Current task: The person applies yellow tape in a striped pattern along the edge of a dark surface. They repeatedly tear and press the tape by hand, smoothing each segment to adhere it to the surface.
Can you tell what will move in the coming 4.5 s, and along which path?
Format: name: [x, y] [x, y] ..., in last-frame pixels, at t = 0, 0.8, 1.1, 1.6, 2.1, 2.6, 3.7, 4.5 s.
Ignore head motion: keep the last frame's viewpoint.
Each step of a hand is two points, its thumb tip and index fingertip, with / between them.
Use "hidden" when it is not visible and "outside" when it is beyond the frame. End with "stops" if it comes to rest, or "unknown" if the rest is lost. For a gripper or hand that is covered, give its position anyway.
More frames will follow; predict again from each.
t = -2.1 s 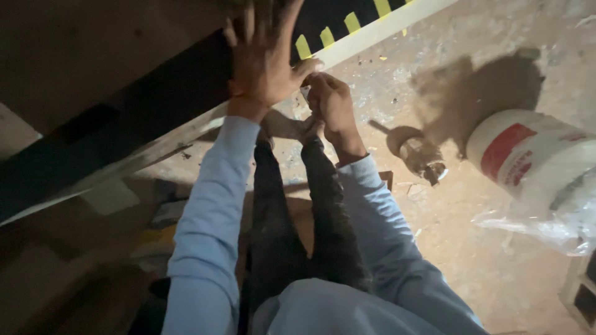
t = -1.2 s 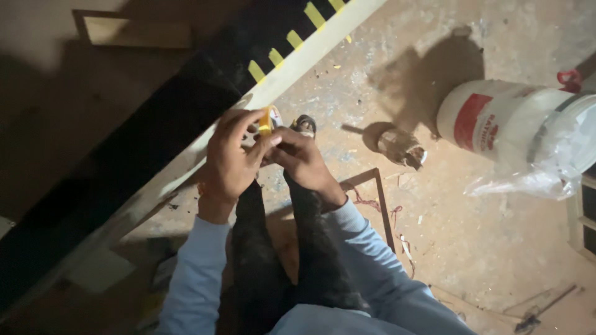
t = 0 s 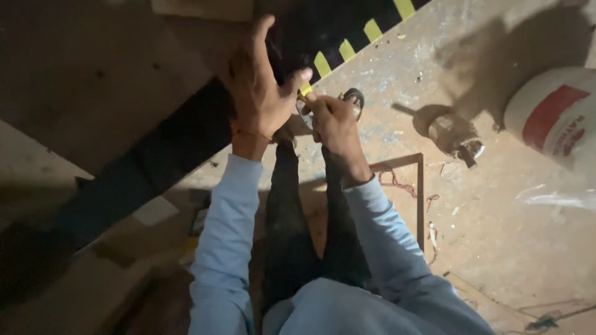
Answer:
yellow tape roll: [307, 105] [305, 114] [301, 118] [315, 136] [327, 125] [326, 125] [329, 111] [329, 107]
left hand: [310, 70]/[265, 18] [311, 81]/[285, 26] [307, 80]/[281, 22] [318, 147]/[308, 123] [287, 19]/[280, 25] [276, 12]/[273, 12] [283, 20]/[269, 32] [265, 22]/[257, 22]
right hand: [312, 94]/[305, 114] [309, 91]/[302, 107] [303, 93]/[312, 108] [311, 162]/[304, 153] [328, 122]/[319, 137] [324, 118]/[321, 136] [327, 107]/[321, 124] [326, 98]/[325, 115]

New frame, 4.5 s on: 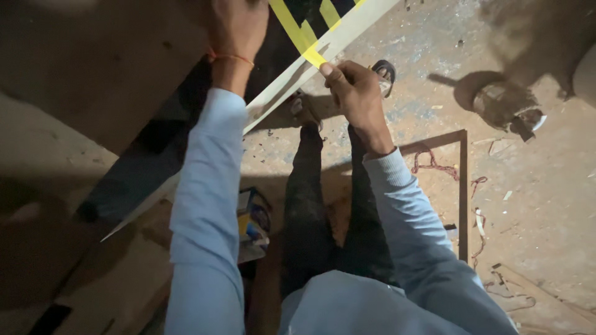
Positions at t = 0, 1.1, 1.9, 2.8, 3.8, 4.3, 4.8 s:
yellow tape roll: [332, 76] [315, 75] [541, 207] [408, 161] [561, 60] [589, 27] [569, 23]
left hand: outside [340, 29]/outside outside [399, 160]/[392, 134] outside outside outside
right hand: [326, 67]/[328, 86] [316, 63]/[305, 74] [560, 197]/[552, 209] [419, 177]/[411, 162] [577, 60]/[546, 76] [589, 29]/[570, 36] [574, 20]/[557, 28]

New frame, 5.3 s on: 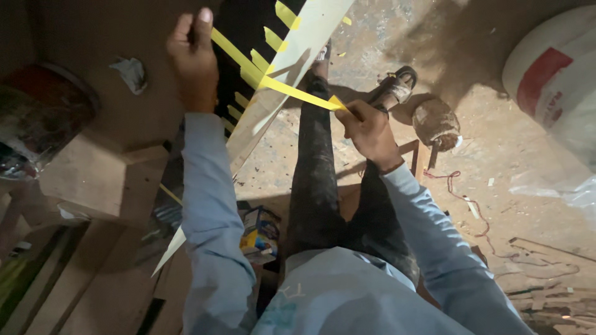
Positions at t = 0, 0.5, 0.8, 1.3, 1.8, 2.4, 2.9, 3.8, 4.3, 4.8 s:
yellow tape roll: [342, 110] [350, 93] [356, 93] [359, 83] [351, 67] [353, 64] [346, 69] [337, 71] [336, 62] hidden
left hand: [205, 16]/[210, 36] [212, 33]/[203, 24] [206, 33]/[184, 15] [229, 76]/[204, 54] [240, 85]/[216, 67] [209, 137]/[153, 136] [190, 163]/[125, 191] [186, 164]/[156, 215] [212, 125]/[164, 123] [327, 54]/[344, 27]
right hand: [340, 112]/[342, 114] [349, 102]/[352, 88] [355, 97]/[364, 100] [359, 87]/[366, 86] [350, 71]/[358, 70] [357, 68]/[360, 66] [350, 66]/[347, 64] [335, 66]/[334, 66] [332, 64]/[334, 65] [336, 53]/[341, 55]

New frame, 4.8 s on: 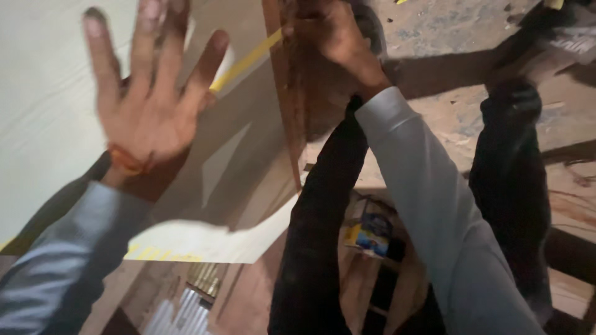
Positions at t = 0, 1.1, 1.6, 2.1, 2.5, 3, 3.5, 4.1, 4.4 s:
yellow tape roll: hidden hidden [432, 70] [457, 108] [436, 122] [356, 205] [254, 241] [176, 226] [201, 195]
left hand: [207, 88]/[210, 41] [302, 7]/outside [276, 24]/outside [177, 114]/[127, 61] [112, 50]/outside [356, 227]/[334, 209] [243, 253]/[240, 246] [147, 207]/[138, 215] [148, 196]/[108, 191]
right hand: [291, 25]/[300, 23] [296, 63]/[294, 61] [439, 56]/[437, 61] [467, 105]/[460, 114] [449, 115]/[440, 121] [375, 218]/[367, 193] [276, 257]/[265, 240] [162, 219]/[189, 220] [185, 194]/[204, 187]

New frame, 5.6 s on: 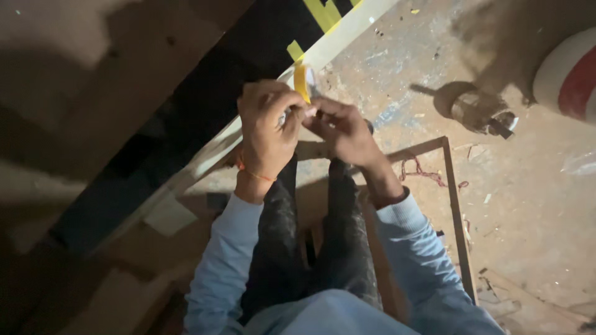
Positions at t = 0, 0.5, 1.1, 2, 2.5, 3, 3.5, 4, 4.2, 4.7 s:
yellow tape roll: [304, 86] [298, 109] [315, 99] [294, 100] [281, 100] [298, 116] [277, 129] [282, 123] [273, 109] [280, 109]
left hand: [313, 105]/[302, 98] [289, 76]/[258, 60] [310, 86]/[281, 34] [293, 100]/[283, 98] [266, 56]/[209, 25] [298, 89]/[270, 33] [298, 72]/[264, 17] [281, 124]/[272, 122] [257, 82]/[250, 86] [267, 58]/[226, 28]
right hand: [305, 119]/[297, 109] [301, 100]/[309, 129] [318, 92]/[311, 109] [291, 124]/[286, 124] [282, 85]/[279, 110] [297, 100]/[297, 116] [277, 107]/[278, 119] [281, 152]/[275, 144] [278, 115]/[280, 135] [286, 102]/[282, 117]

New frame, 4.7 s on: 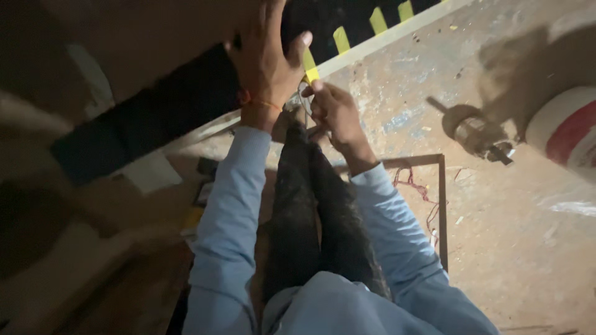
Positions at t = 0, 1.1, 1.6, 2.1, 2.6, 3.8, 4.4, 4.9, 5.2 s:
yellow tape roll: [309, 91] [322, 125] [326, 84] [325, 94] [327, 93] [309, 89] [315, 106] [299, 123] [323, 126]
left hand: [309, 36]/outside [333, 134]/[311, 103] [319, 50]/[311, 59] [322, 31]/[305, 5] [332, 60]/[325, 1] [305, 46]/[282, 33] [325, 93]/[301, 24] [325, 85]/[314, 21] [330, 124]/[311, 78]
right hand: [318, 85]/[308, 100] [321, 146]/[311, 139] [331, 88]/[323, 103] [331, 74]/[317, 87] [329, 69]/[338, 90] [311, 77]/[305, 105] [319, 97]/[308, 103] [313, 99]/[318, 110] [324, 150]/[316, 141]

